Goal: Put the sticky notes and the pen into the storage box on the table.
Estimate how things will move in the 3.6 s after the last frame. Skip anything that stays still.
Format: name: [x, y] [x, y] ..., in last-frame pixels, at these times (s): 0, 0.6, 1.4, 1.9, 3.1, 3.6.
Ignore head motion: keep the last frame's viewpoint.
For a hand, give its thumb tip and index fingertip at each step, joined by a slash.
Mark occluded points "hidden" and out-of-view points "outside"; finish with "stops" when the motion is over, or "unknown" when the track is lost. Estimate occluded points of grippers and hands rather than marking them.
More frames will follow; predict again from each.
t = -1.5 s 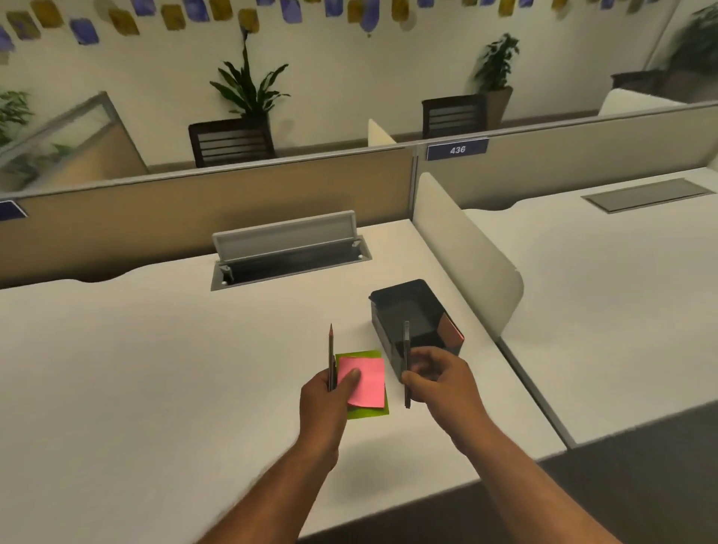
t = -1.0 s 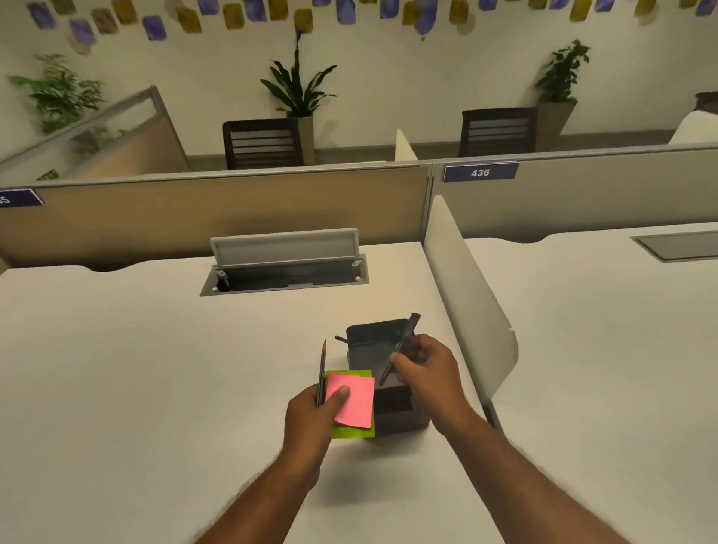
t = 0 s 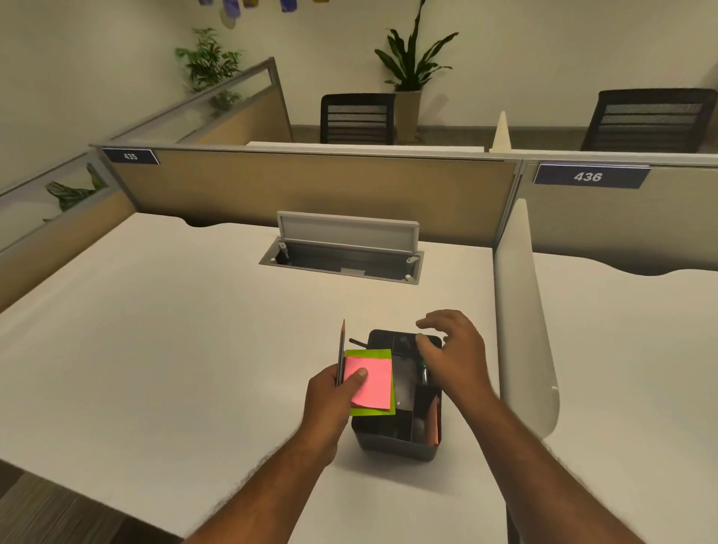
pink and green sticky notes: [372, 382] [387, 388] [433, 407] hidden hidden hidden
dark pencil with sharpened tip: [341, 354] [354, 357] [359, 336] [390, 356] [384, 327] hidden
left hand: [363, 364]/[355, 362] [380, 368]/[375, 366] [368, 348]/[387, 355] [380, 383]/[389, 397] [314, 361]/[323, 334] [312, 363]/[321, 340]
right hand: [418, 336]/[416, 327] [393, 366]/[399, 350] [445, 406]/[453, 412] [385, 362]/[394, 356] [387, 321]/[389, 310] [375, 333]/[380, 317]

